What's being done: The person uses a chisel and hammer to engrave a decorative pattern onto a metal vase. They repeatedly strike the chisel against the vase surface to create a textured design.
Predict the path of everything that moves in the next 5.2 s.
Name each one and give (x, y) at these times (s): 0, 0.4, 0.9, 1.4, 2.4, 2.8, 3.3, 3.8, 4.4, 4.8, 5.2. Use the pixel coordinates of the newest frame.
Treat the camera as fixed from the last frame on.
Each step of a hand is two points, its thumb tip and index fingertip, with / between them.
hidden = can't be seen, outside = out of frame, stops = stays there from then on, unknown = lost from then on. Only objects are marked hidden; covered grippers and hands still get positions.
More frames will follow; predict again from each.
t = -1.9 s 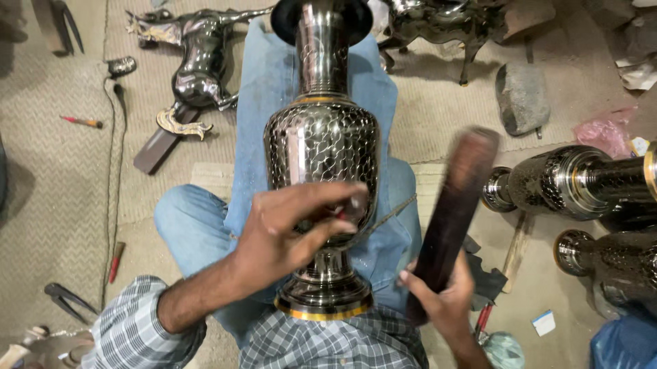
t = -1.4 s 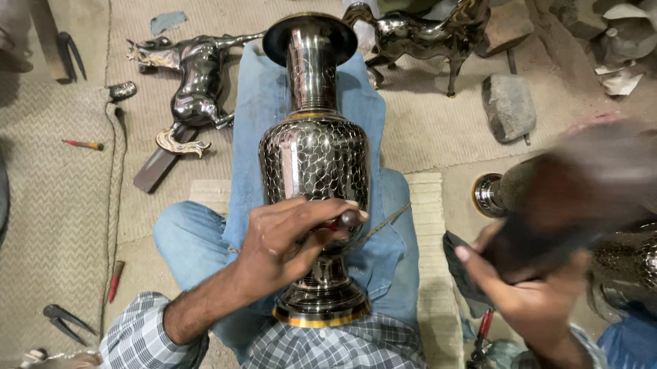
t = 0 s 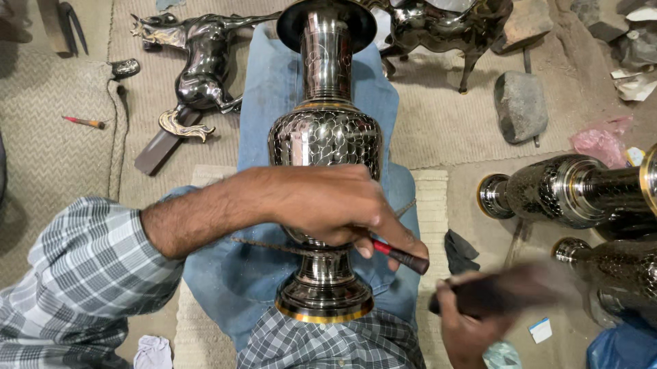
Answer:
red-handled chisel: (395, 254) (393, 246) (393, 222) (342, 191) (361, 202) (364, 190) (359, 178) (370, 187) (395, 216) (402, 198) (402, 226)
dark wooden striking stick: (503, 293) (507, 302) (561, 279) (459, 205) (488, 162) (459, 214) (461, 214) (583, 261) (467, 253) (467, 243) (542, 323)
left hand: (369, 255)/(428, 252) (361, 238)/(426, 245) (356, 221)/(409, 203) (345, 199)/(361, 163) (343, 208)/(366, 182) (355, 195)/(381, 174) (364, 193)/(367, 151) (363, 205)/(381, 168) (374, 215)/(417, 205) (382, 218)/(430, 190) (379, 230)/(437, 231)
right hand: (443, 285)/(481, 285) (443, 278)/(452, 280) (485, 264)/(518, 262) (451, 256)/(490, 207) (505, 228)/(538, 141) (472, 255)/(499, 202) (411, 248)/(429, 238) (518, 245)/(549, 242) (446, 276)/(473, 257) (435, 273)/(477, 241) (454, 284)/(474, 287)

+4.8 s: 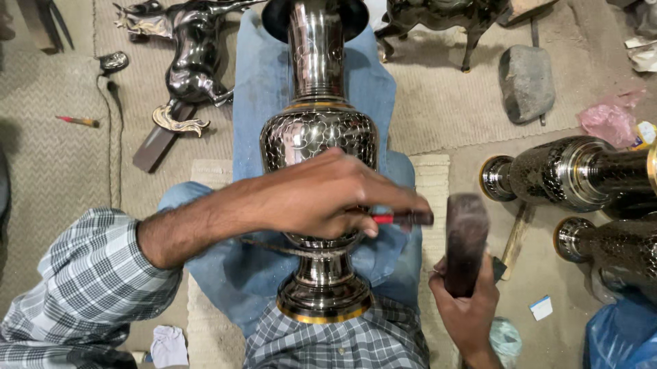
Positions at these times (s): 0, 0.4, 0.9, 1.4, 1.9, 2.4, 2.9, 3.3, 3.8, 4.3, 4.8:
red-handled chisel: (395, 218) (396, 247) (396, 217) (373, 193) (326, 177) (312, 177) (327, 163) (340, 151) (373, 149) (394, 169) (397, 178)
dark wooden striking stick: (466, 244) (540, 325) (510, 237) (532, 190) (454, 132) (396, 132) (379, 128) (425, 122) (465, 138) (469, 185) (463, 202)
left hand: (376, 239)/(424, 209) (373, 251)/(432, 251) (360, 207)/(416, 203) (344, 208)/(380, 171) (340, 191)/(323, 158) (321, 181)/(285, 154) (327, 172)/(297, 148) (351, 160)/(341, 118) (368, 172)/(377, 131) (376, 181)/(406, 152) (381, 189)/(416, 155)
right hand: (435, 274)/(476, 243) (453, 285)/(474, 289) (453, 262)/(483, 244) (489, 219)/(558, 179) (503, 196)/(512, 115) (506, 154)/(433, 95) (505, 134)/(409, 83) (513, 147)/(463, 66) (499, 192)/(496, 105) (477, 212)/(501, 162) (470, 241)/(492, 189)

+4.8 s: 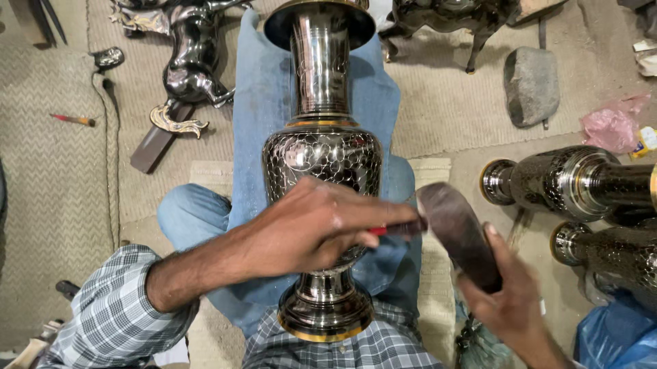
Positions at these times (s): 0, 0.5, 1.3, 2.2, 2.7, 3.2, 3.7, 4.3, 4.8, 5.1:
red-handled chisel: (392, 230) (402, 249) (376, 201) (296, 173) (322, 180) (354, 196) (318, 193) (275, 163) (378, 207) (383, 244)
dark wooden striking stick: (460, 236) (548, 313) (518, 187) (407, 135) (416, 141) (545, 110) (422, 166) (482, 128) (470, 275) (484, 309)
left hand: (375, 239)/(412, 209) (374, 256)/(440, 254) (352, 214)/(391, 179) (311, 185)/(289, 156) (331, 189)/(327, 155) (337, 218)/(361, 171) (332, 199)/(320, 164) (299, 173)/(282, 144) (373, 228)/(417, 194) (359, 254)/(423, 252)
right hand: (466, 276)/(490, 227) (463, 291)/(482, 289) (471, 251)/(504, 194) (497, 187)/(456, 93) (497, 195)/(453, 96) (511, 218)/(518, 128) (514, 210)/(476, 126) (498, 238)/(500, 113) (426, 312)/(443, 289) (427, 309)/(461, 303)

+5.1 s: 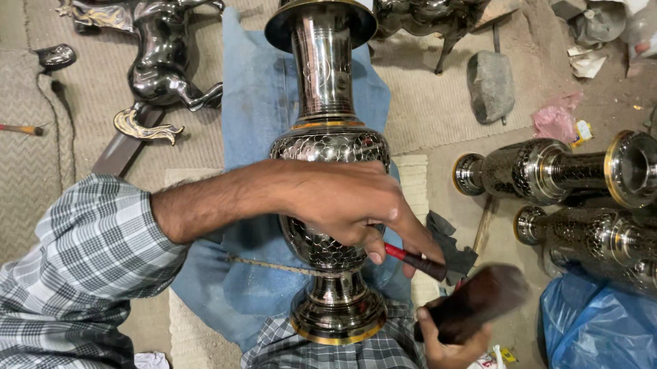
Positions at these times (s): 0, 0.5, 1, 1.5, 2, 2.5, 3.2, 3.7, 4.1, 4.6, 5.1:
red-handled chisel: (410, 259) (407, 274) (408, 266) (403, 273) (398, 273) (398, 242) (365, 203) (304, 203) (380, 216) (391, 256) (261, 227)
dark wooden striking stick: (477, 304) (482, 322) (524, 321) (497, 327) (474, 310) (551, 255) (456, 178) (388, 127) (487, 193) (478, 283) (440, 290)
left hand: (385, 271)/(452, 264) (371, 277)/(447, 292) (380, 272)/(446, 276) (371, 270)/(443, 287) (365, 268)/(434, 285) (360, 228)/(420, 227) (349, 213)/(369, 176) (326, 215)/(299, 190) (360, 208)/(395, 194) (367, 255)/(424, 253) (269, 231)/(251, 200)
right hand: (425, 311)/(455, 302) (447, 291)/(464, 299) (452, 289)/(485, 289) (449, 290)/(475, 290) (452, 293)/(456, 299) (476, 264)/(499, 253) (496, 221)/(505, 161) (498, 190)/(434, 108) (489, 239)/(519, 164) (496, 276)/(514, 273) (407, 315)/(415, 284)

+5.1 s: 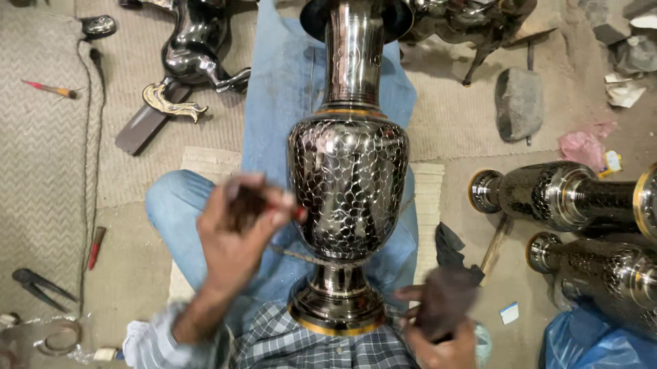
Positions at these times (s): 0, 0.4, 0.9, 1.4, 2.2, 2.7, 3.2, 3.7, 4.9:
red-handled chisel: (273, 205) (285, 255) (336, 314) (292, 257) (306, 275) (308, 280) (272, 260) (226, 281) (338, 154)
dark wooden striking stick: (445, 302) (402, 313) (386, 286) (403, 297) (389, 285) (389, 279) (479, 276) (488, 292) (484, 267)
left hand: (280, 211)/(267, 177) (294, 259)/(274, 233) (349, 320)/(343, 306) (302, 264)/(287, 237) (318, 286)/(310, 258) (328, 291)/(321, 265) (283, 267)/(274, 244) (237, 283)/(220, 261) (355, 168)/(335, 130)
right hand: (407, 323)/(419, 293) (393, 346)/(401, 302) (392, 337)/(376, 292) (402, 346)/(395, 286) (397, 338)/(379, 283) (397, 337)/(381, 286) (425, 303)/(433, 270) (423, 307)/(446, 279) (393, 265)/(417, 243)

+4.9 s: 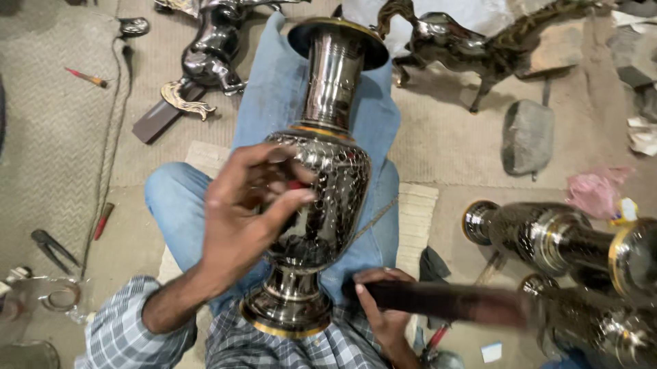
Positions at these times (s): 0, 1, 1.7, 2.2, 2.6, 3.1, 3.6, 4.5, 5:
red-handled chisel: (291, 178) (379, 186) (367, 179) (349, 176) (367, 187) (363, 188) (396, 220) (397, 291) (405, 304)
dark wooden striking stick: (443, 301) (507, 258) (456, 178) (458, 148) (470, 176) (514, 251) (514, 271) (477, 363) (454, 364)
left hand: (305, 192)/(290, 156) (367, 206)/(403, 166) (339, 194)/(377, 158) (344, 194)/(355, 152) (358, 203)/(377, 165) (361, 210)/(382, 165) (384, 235)/(424, 203) (376, 289)/(420, 315) (384, 304)/(421, 335)
right hand: (358, 285)/(383, 268) (444, 271)/(498, 246) (461, 235)/(481, 189) (468, 227)/(468, 164) (464, 229)/(492, 191) (481, 244)/(491, 246) (464, 277)/(547, 262) (417, 308)/(440, 308) (411, 318)/(425, 325)

